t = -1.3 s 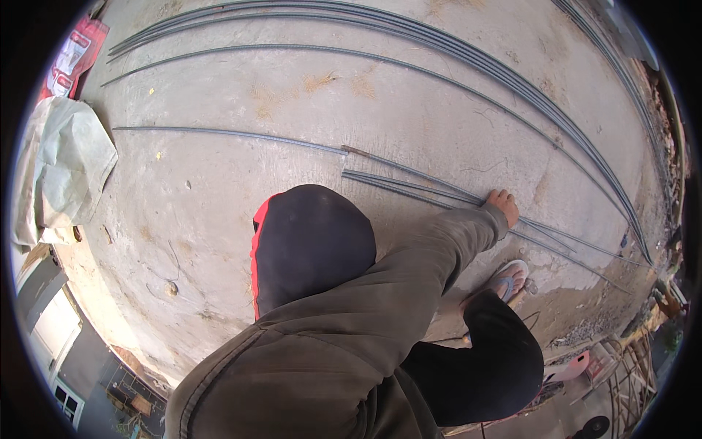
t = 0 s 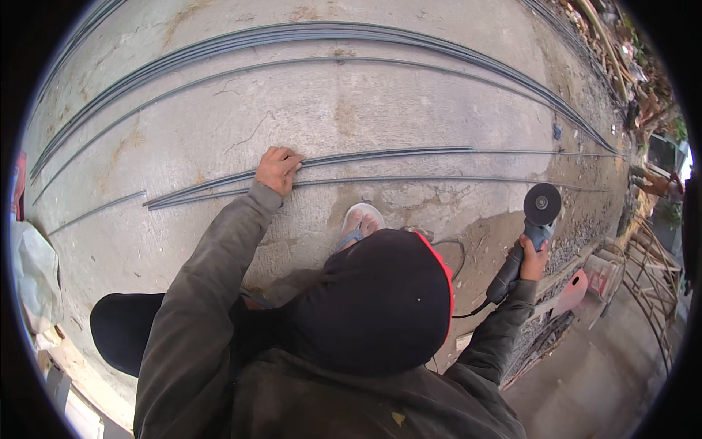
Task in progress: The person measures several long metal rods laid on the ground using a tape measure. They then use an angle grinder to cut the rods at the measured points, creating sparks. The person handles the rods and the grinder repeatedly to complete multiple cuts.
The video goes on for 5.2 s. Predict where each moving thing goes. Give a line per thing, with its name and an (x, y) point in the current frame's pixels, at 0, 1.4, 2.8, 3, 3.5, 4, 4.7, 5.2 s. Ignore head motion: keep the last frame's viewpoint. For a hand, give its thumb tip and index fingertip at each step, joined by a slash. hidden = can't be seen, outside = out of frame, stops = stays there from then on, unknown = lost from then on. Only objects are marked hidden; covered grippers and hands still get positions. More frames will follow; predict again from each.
angle grinder: (536, 230) (502, 186) (496, 187) (507, 198) (508, 220) (512, 210) (501, 212) (495, 205)
medium steel rod: (296, 165) (316, 159) (309, 165) (314, 166) (310, 182) (323, 176) (314, 182) (312, 184)
long steel rod: (384, 179) (384, 179) (384, 179) (384, 179) (384, 179) (399, 178) (407, 182) (407, 180)
left hand: (298, 165)/(304, 158) (308, 164)/(314, 158) (302, 165)/(302, 158) (301, 169)/(303, 161) (308, 183)/(310, 176) (315, 181)/(317, 175) (302, 182)/(306, 175) (299, 184)/(303, 177)
right hand: (525, 237)/(526, 238) (498, 202)/(500, 203) (493, 194)/(495, 193) (500, 207)/(499, 207) (502, 227)/(504, 225) (508, 219)/(512, 217) (495, 220)/(498, 217) (489, 215)/(492, 213)

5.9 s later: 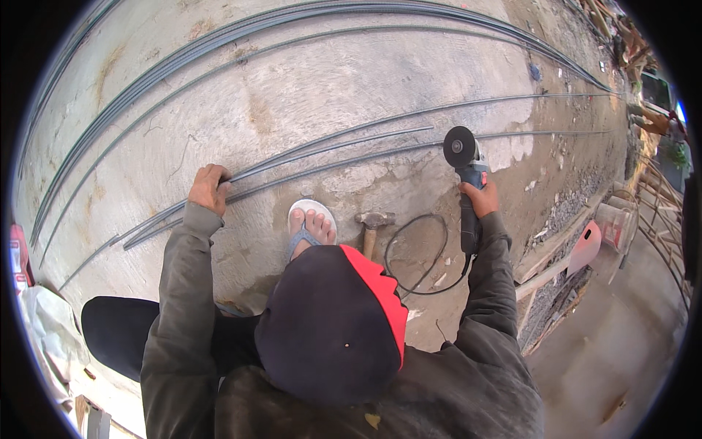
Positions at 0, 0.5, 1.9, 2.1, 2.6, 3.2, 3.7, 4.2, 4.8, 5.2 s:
angle grinder: (469, 176) (472, 214) (487, 284) (467, 305) (453, 323) (332, 248) (310, 238) (315, 224) (323, 217) (329, 209)
medium steel rod: (269, 166) (221, 78) stops
long steel rod: (356, 160) (356, 160) (394, 177) (394, 161) (272, 167) (258, 200) (256, 209) stops
long steel rod: (356, 127) (356, 127) (409, 145) (409, 129) (310, 125) (283, 143) (258, 159) stops
left hand: (223, 182)/(226, 168) (280, 186)/(275, 151) (304, 217)/(289, 204) (294, 192)/(281, 182) (178, 210)/(171, 202) (190, 232)/(185, 217) (196, 237)/(190, 230) stops
right hand: (462, 185)/(467, 184) (464, 223)/(466, 221) (470, 291)/(479, 285) (450, 307)/(458, 300) (439, 325)/(439, 324) (319, 268)/(337, 259) (300, 255)/(317, 243) (308, 241)/(322, 232) (314, 234)/(328, 226) (320, 227)/(336, 218)

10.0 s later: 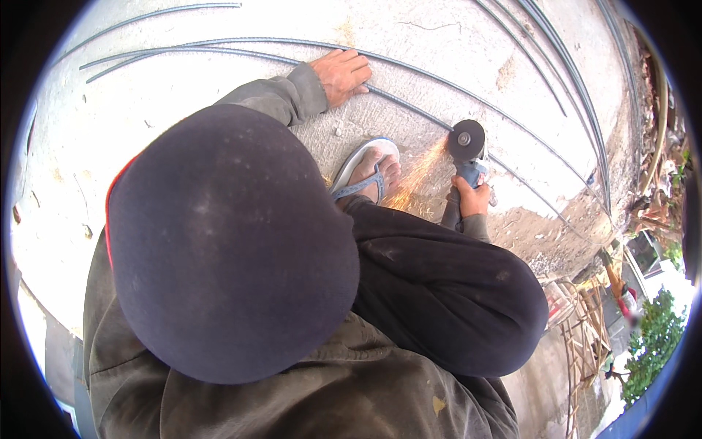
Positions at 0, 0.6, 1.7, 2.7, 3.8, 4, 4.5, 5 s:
angle grinder: (467, 170) (510, 212) (511, 227) (492, 140) (498, 135) (499, 138) stops
long steel rod: (411, 106) (428, 125) (543, 199) stops
long steel rod: (422, 71) (422, 71) (466, 89) (441, 82) (426, 76) stops
left hand: (362, 90)/(366, 76) (355, 93)/(351, 79) (350, 53)/(359, 33) (342, 56)/(336, 46) (348, 54)/(345, 40) stops
right hand: (456, 179)/(458, 180) (495, 211)/(494, 209) (498, 227)/(498, 223) (482, 148)/(486, 148) (490, 145)/(492, 146) (487, 144)/(489, 144) (488, 146)/(490, 146) (487, 148)/(489, 150)

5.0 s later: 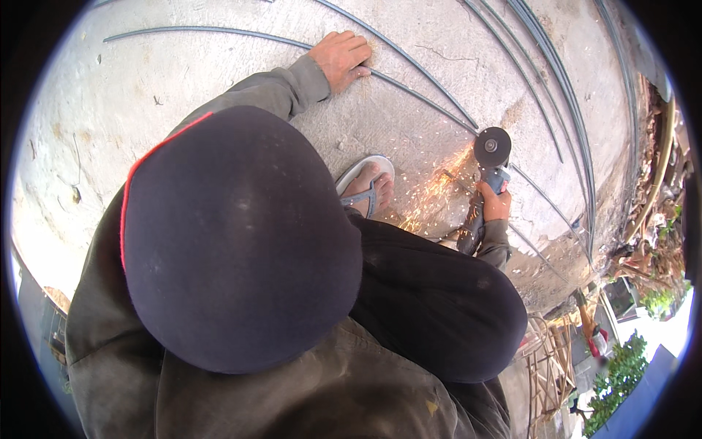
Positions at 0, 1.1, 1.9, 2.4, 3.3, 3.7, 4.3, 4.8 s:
angle grinder: (491, 178) (492, 180) (490, 183) (532, 294) (495, 315) (491, 302) (476, 312) (473, 307)
long steel rod: (433, 105) (437, 105) (431, 104) (468, 119) (467, 119) (496, 127) (532, 150) (557, 188)
left hand: (366, 71)/(368, 56) (368, 71)/(370, 56) (371, 73)/(372, 58) (418, 85)/(371, 70) (409, 81)/(360, 65) (444, 73)/(397, 66) (423, 34)/(382, 11) (314, 13)/outside
right hand: (480, 183)/(482, 185) (481, 185)/(481, 187) (483, 192)/(483, 194) (530, 296)/(526, 278) (496, 315)/(491, 302) (489, 299)/(485, 288) (474, 312)/(470, 301) (463, 298)/(457, 291)

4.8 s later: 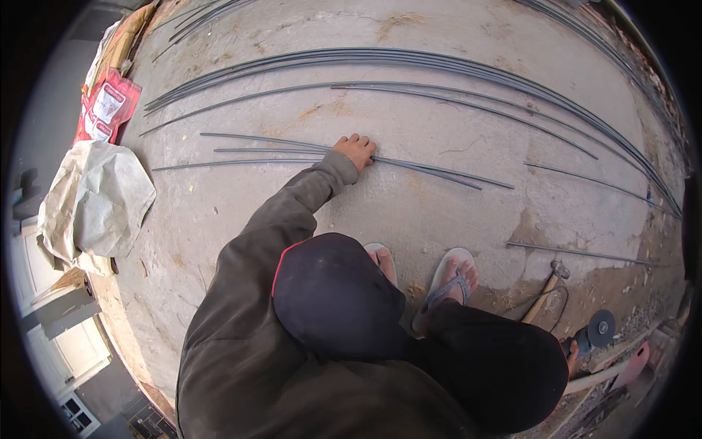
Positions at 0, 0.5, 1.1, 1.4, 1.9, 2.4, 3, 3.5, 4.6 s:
angle grinder: (586, 340) (583, 336) (549, 389) (541, 394) (568, 382) (606, 301) (587, 376) (566, 331) (552, 301)
short steel rod: (247, 161) (247, 161) (247, 161) (247, 161) (247, 161) (247, 161) (247, 161) (247, 161) (325, 168)
long steel rod: (592, 255) (592, 255) (592, 255) (618, 239) (550, 212) (432, 254) stops
long steel rod: (603, 183) (603, 183) (603, 183) (612, 214) (550, 181) (433, 163) stops
short steel rod: (367, 158) (323, 154) (323, 154) (323, 154) (323, 154) (323, 154) (313, 153) (306, 147) (310, 147)
left hand: (367, 163)/(368, 149) (350, 132)/(347, 119) (548, 261)/(563, 213) (550, 220)/(553, 210) (399, 183)/(401, 171) (286, 236)/(279, 216) (303, 161)/(301, 150) (267, 167)/(265, 156) (361, 174)/(366, 170)
right hand: (574, 336)/(567, 334) (576, 338)/(570, 337) (550, 384)/(543, 380) (544, 391)/(537, 387) (563, 378)/(560, 374) (602, 302)/(597, 297) (572, 365)/(567, 363) (551, 335)/(547, 336) (533, 278)/(532, 281)

